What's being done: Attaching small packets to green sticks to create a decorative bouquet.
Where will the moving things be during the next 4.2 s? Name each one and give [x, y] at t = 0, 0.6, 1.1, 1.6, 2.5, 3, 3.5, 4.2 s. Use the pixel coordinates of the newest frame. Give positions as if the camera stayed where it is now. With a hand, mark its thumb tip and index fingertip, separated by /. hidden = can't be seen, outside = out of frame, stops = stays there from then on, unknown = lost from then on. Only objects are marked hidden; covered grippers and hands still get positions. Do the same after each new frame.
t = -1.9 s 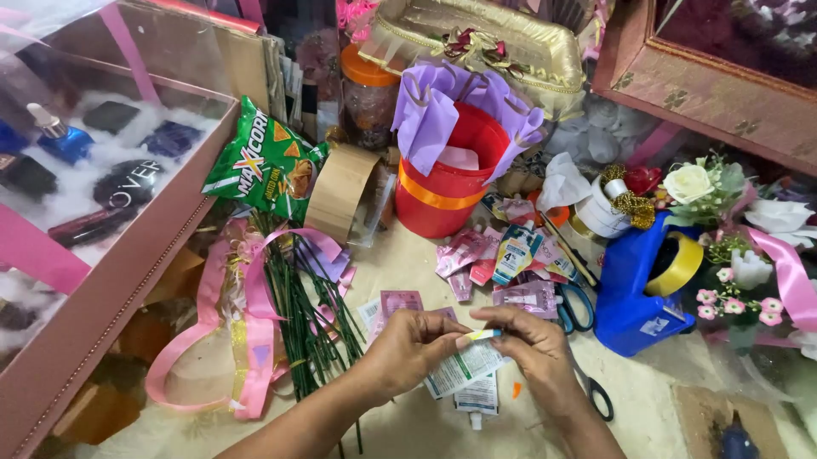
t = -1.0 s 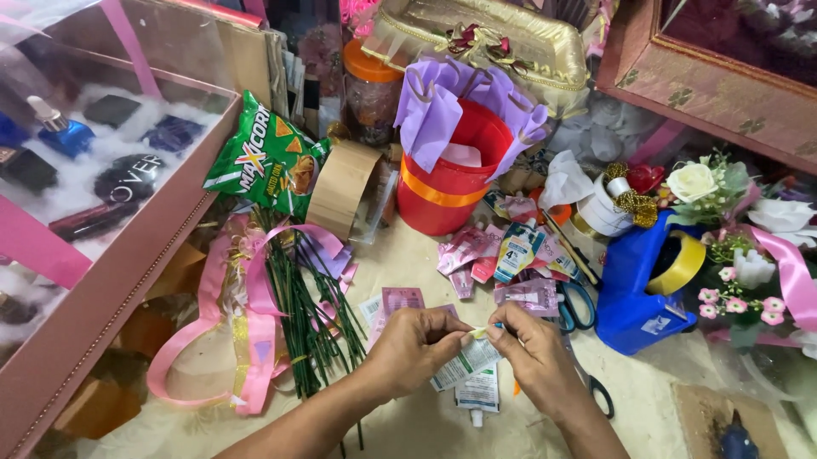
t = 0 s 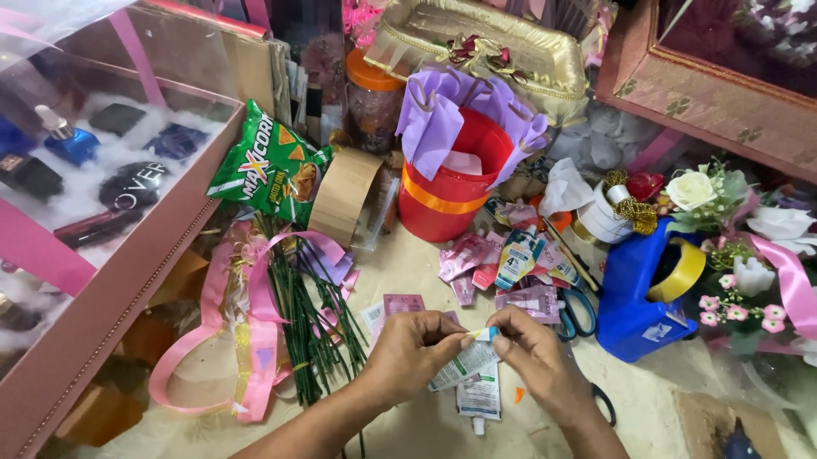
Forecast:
white and teal spouted sachet: [463, 362] [475, 360] [484, 356] [479, 357] [482, 364] [469, 367] [458, 333] [471, 363]
left hand: [471, 337]/[470, 345] [470, 343]/[474, 350] [470, 342]/[476, 342] [467, 337]/[481, 343] [476, 339]/[477, 352] [478, 342]/[468, 353] [456, 309]/[452, 314] [468, 331]/[467, 338]
right hand: [495, 336]/[485, 337] [502, 328]/[504, 342] [510, 322]/[510, 338] [506, 321]/[505, 335] [509, 326]/[507, 336] [484, 331]/[487, 351] [490, 330]/[481, 332] [477, 332]/[476, 348]

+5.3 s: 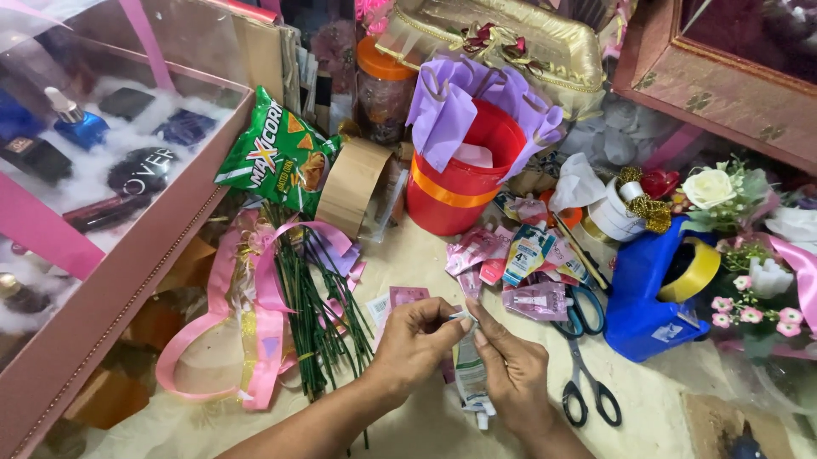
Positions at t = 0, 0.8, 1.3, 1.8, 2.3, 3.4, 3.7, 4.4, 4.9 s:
white and teal spouted sachet: [468, 362] [480, 359] [476, 347] [473, 347] [466, 351] [467, 347] stops
left hand: [472, 320]/[458, 337] [480, 329]/[478, 328] [472, 315]/[466, 324] [467, 314]/[464, 322] [469, 313]/[456, 329] [469, 309]/[461, 323] [463, 306]/[457, 321] [465, 303]/[452, 322] [465, 305]/[457, 316]
right hand: [479, 337]/[473, 303] [496, 336]/[481, 310] [486, 334]/[475, 296] [496, 320]/[474, 333] [482, 330]/[486, 352] [482, 328]/[478, 344] [480, 326]/[468, 345] [500, 316]/[483, 335] [482, 320]/[487, 338]

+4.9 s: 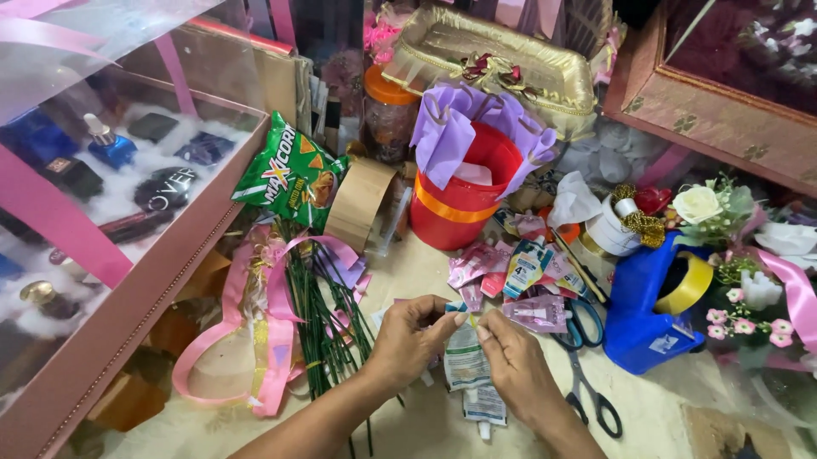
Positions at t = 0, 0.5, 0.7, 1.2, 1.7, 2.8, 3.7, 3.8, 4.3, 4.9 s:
white and teal spouted sachet: [465, 351] [469, 357] [470, 355] [472, 364] [467, 369] [455, 353] [461, 354] stops
left hand: [465, 315]/[458, 326] [471, 323]/[464, 335] [471, 325]/[474, 328] [471, 330]/[472, 332] [472, 338]/[468, 345] [458, 317]/[458, 326] [460, 320]/[461, 328] stops
right hand: [482, 329]/[487, 348] [478, 328]/[485, 347] [481, 328]/[478, 342] [480, 332]/[492, 360] [484, 332]/[484, 346] [471, 335]/[480, 355] [685, 312]/[682, 318] [692, 316]/[686, 321] [685, 337]/[679, 344] [672, 336]/[664, 360]

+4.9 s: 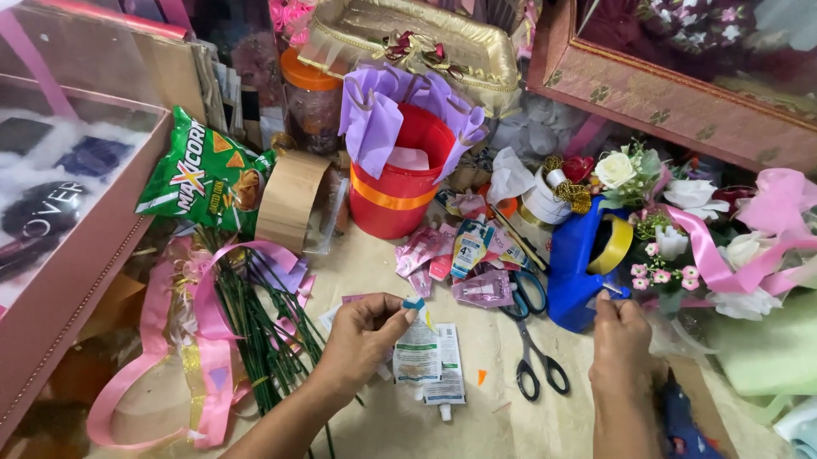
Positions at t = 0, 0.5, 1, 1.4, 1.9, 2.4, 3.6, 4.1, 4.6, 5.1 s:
white and teal spouted sachet: [416, 347] [412, 344] [407, 347] [399, 325] [410, 326] [397, 323] [414, 327] [405, 328] [406, 322] [403, 345]
left hand: [413, 311]/[415, 320] [410, 308]/[408, 318] [410, 309]/[406, 319] [408, 322]/[410, 315] [407, 341]/[420, 332] [405, 335]/[416, 333] [404, 321]/[406, 310] [402, 315]/[404, 307] [404, 324]/[415, 302] [406, 309]/[411, 309]
right hand: [605, 294]/[600, 317] [603, 297]/[600, 314] [601, 304]/[597, 323] [540, 318]/[539, 345] [443, 330]/[476, 354] [436, 327]/[469, 352] [434, 311]/[417, 313] [414, 317]/[428, 337] [418, 313]/[428, 329] [409, 314]/[431, 328]

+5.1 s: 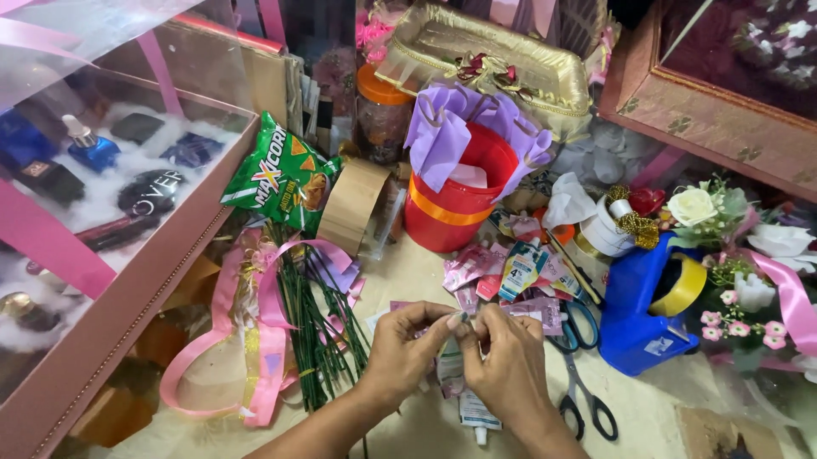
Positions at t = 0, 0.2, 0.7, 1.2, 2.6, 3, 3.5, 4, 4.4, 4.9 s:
white and teal spouted sachet: [451, 354] [449, 353] [460, 352] [469, 349] [462, 358] stops
left hand: [458, 319]/[462, 320] [451, 311]/[456, 319] [458, 325]/[460, 311] [462, 323]/[464, 312] [460, 322]/[464, 337] stops
right hand: [459, 325]/[479, 342] [455, 326]/[467, 343] [463, 318]/[451, 334] [474, 313]/[477, 337] [680, 321]/[676, 321] [691, 330]/[688, 335] [678, 336]/[671, 347] [666, 337]/[659, 359] [666, 338]/[663, 366] [665, 337]/[661, 360]

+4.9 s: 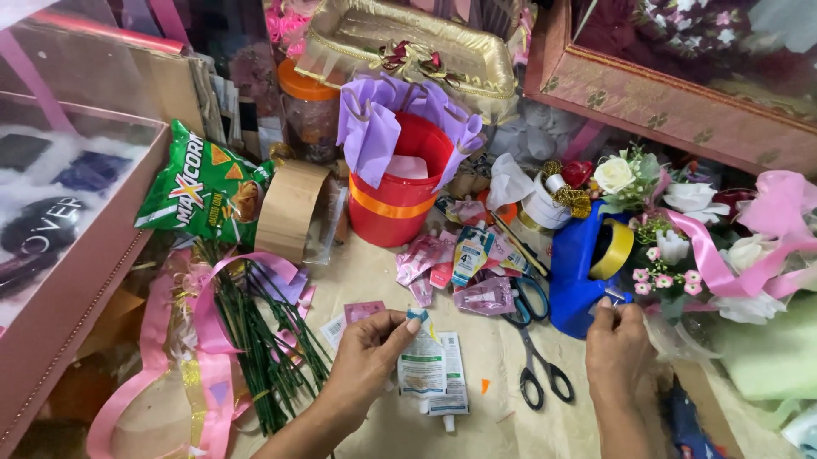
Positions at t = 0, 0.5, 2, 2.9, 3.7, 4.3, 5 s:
white and teal spouted sachet: [421, 357] [422, 349] [416, 337] [405, 334] [401, 334] [402, 341] [478, 254]
left hand: [419, 321]/[423, 334] [417, 319]/[423, 332] [410, 322]/[423, 303] [402, 323]/[410, 324] [396, 311]/[403, 313] [406, 310]/[405, 318] [367, 282]/[377, 273]
right hand: [607, 301]/[605, 323] [609, 308]/[606, 324] [424, 318]/[434, 340] [414, 332]/[422, 339] [406, 331]/[433, 327] [410, 328]/[397, 312] [514, 256]/[503, 239]

